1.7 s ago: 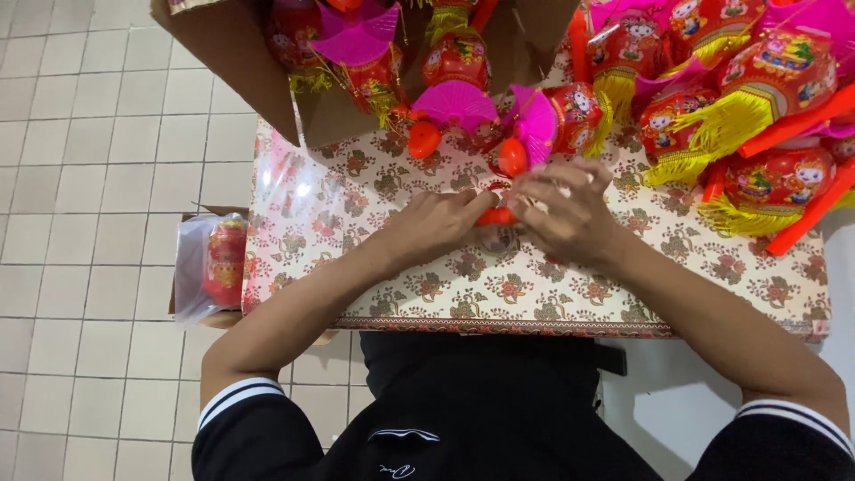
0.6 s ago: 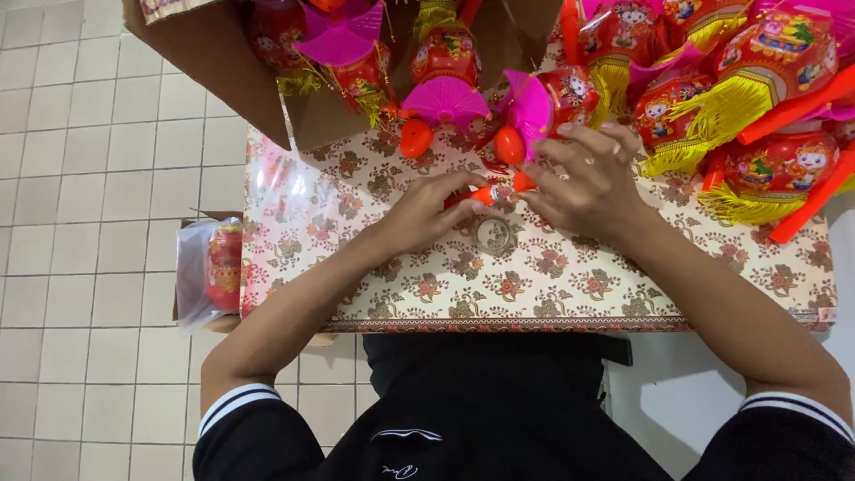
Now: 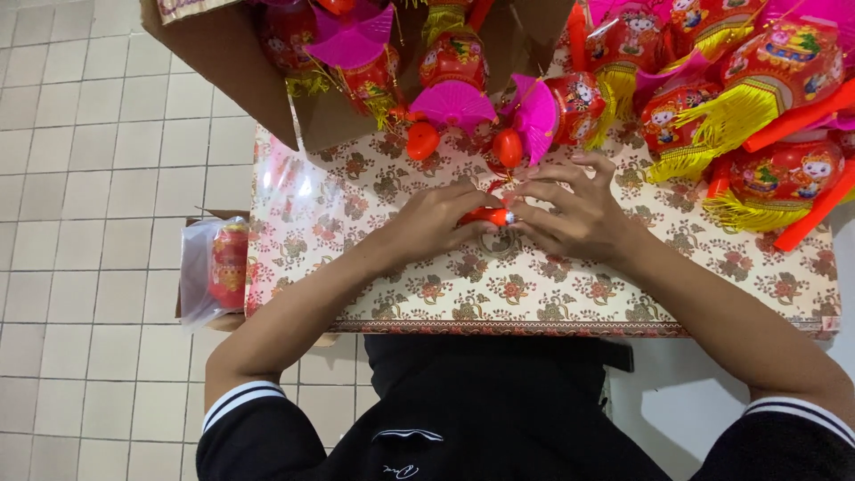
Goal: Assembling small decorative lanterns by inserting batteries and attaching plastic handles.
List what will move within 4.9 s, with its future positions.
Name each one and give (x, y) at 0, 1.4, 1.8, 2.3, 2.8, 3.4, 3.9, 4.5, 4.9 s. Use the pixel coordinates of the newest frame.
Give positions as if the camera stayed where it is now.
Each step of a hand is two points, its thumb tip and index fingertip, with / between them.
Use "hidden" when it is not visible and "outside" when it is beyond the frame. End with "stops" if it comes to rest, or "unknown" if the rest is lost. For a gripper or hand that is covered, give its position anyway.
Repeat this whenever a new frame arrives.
orange plastic handle tube: (484, 215) (485, 215) (471, 205) (469, 202) (475, 191) (474, 192) (476, 201) (478, 205) (487, 207)
blue and white battery: (509, 216) (492, 246) stops
blue and white battery: hidden hidden hidden hidden (518, 201) (516, 230) (504, 237) stops
left hand: (494, 228)/(497, 206) (496, 231)/(499, 210) (492, 214)/(500, 217) (493, 219)/(496, 206) (484, 203)/(482, 180) (479, 204)/(480, 179) (478, 213)/(479, 191) (478, 220)/(484, 194) (487, 219)/(491, 199)
right hand: (509, 223)/(512, 208) (509, 233)/(510, 209) (507, 227)/(511, 218) (505, 223)/(514, 213) (529, 212)/(528, 191) (521, 237)/(519, 227) (515, 254)/(510, 245) (511, 223)/(507, 199) (514, 213)/(514, 198)

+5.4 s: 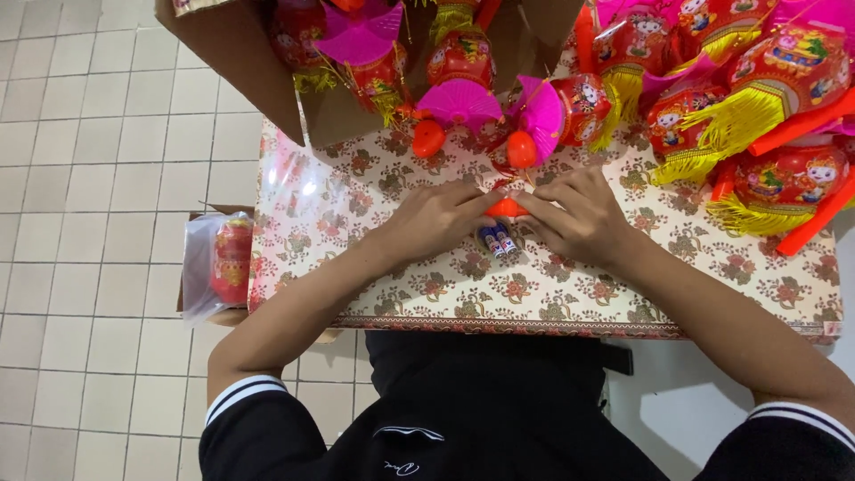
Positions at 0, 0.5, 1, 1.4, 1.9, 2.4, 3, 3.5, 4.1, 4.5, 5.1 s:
orange plastic handle tube: (496, 207) (497, 215) (491, 214) (481, 222) (494, 212) (499, 212) (493, 211) (500, 226) (491, 210) stops
left hand: (495, 223)/(500, 198) (489, 222)/(499, 206) (497, 224)/(509, 203) (498, 224)/(511, 212) (501, 225)/(506, 201) (499, 219)/(506, 202) (503, 219)/(507, 203) (497, 228)/(502, 214) (494, 218)/(487, 202) (490, 210)/(495, 186) (490, 220)/(488, 201)
right hand: (519, 213)/(516, 196) (525, 219)/(520, 209) (519, 223)/(517, 205) (529, 224)/(516, 227) (524, 226)/(529, 212) (525, 227)/(526, 209) (528, 223)/(530, 200) (524, 234)/(521, 228) (525, 226)/(527, 211) stops

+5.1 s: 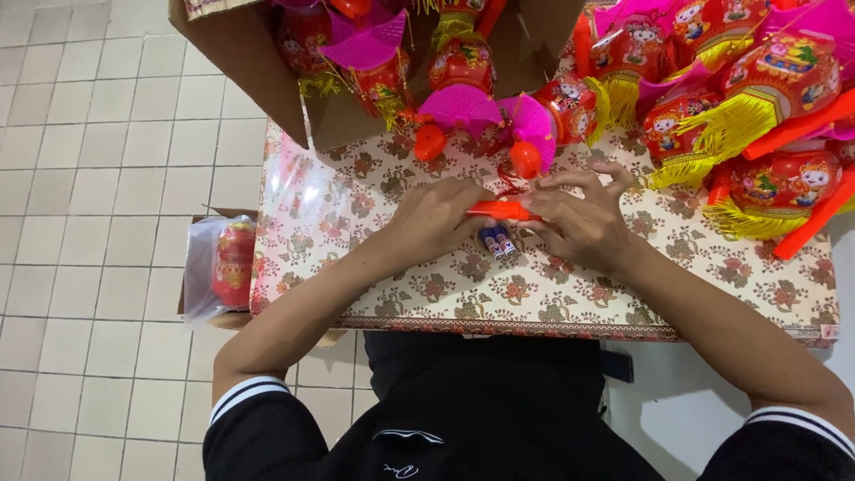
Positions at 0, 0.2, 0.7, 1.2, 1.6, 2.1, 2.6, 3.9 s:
red lantern with pink roof and yellow tassel: (554, 116) (554, 116) (554, 116) (569, 118) (548, 174) (536, 173) (500, 150) (492, 159)
orange plastic handle tube: (490, 210) (498, 212) (497, 208) (494, 202) (465, 177) (446, 160) (428, 156) (405, 153)
left hand: (490, 221)/(488, 202) (486, 211)/(482, 208) (490, 217)/(482, 209) (491, 210)/(487, 182) (468, 188)/(471, 171) (507, 227)/(467, 151) (488, 196)/(455, 142) (471, 200)/(441, 147)
right hand: (520, 222)/(526, 207) (520, 223)/(528, 206) (522, 216)/(524, 198) (527, 230)/(528, 205) (567, 186)/(559, 133) (555, 205)/(538, 171) (572, 182)/(551, 148) (514, 224)/(529, 226)

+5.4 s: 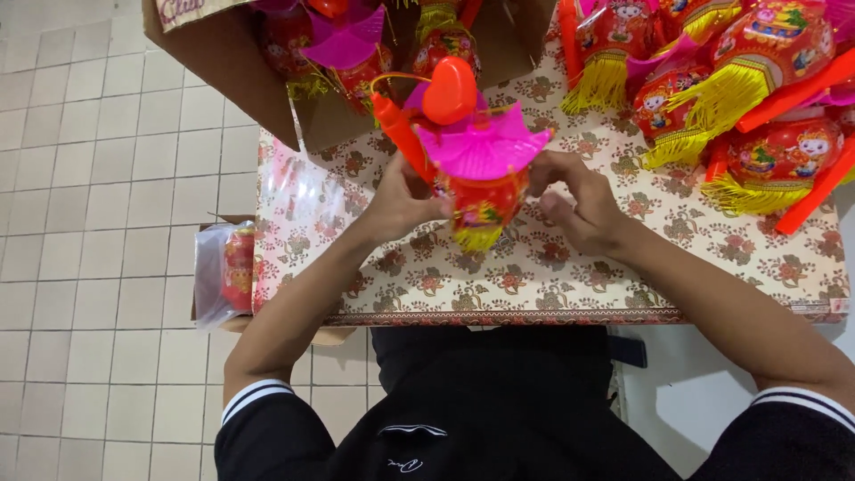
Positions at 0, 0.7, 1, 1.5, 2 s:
red lantern with pink roof and yellow tassel: (482, 174) (428, 113) (495, 160) (487, 153) (438, 83)
orange plastic handle tube: (403, 136) (344, 119) (408, 157) (395, 139) (349, 92)
left hand: (459, 222)/(455, 143) (419, 167)/(399, 107) (478, 215)/(457, 153) (473, 216)/(452, 150) (406, 129)/(400, 82)
right hand: (543, 196)/(531, 164) (517, 201)/(510, 209) (505, 218)/(509, 235) (498, 228)/(503, 207) (546, 173)/(540, 143)

